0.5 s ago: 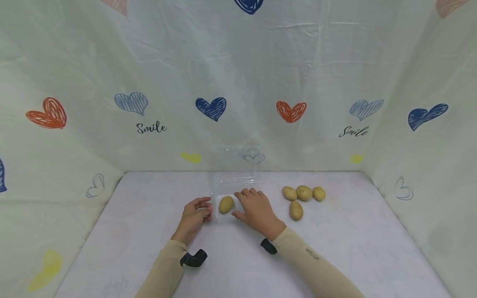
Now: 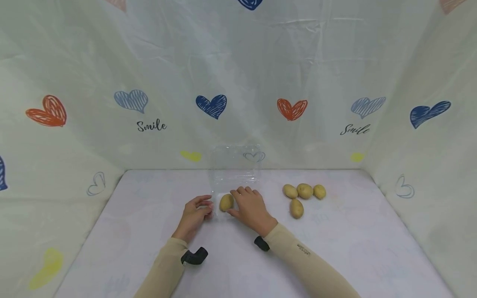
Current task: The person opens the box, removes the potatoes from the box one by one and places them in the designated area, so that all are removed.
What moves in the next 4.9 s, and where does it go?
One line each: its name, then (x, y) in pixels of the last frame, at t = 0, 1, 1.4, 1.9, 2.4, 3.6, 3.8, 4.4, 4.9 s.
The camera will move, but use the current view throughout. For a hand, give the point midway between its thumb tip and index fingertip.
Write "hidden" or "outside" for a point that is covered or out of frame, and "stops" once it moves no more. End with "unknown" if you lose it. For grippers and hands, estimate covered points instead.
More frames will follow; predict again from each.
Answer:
oval yellow potato: (227, 203) (226, 204) (226, 205) (226, 204) (231, 200) (261, 204) (267, 204) (286, 204) (301, 203)
right hand: (226, 204) (221, 203) (221, 204) (221, 204) (227, 200) (257, 206) (262, 206) (283, 206) (298, 206)

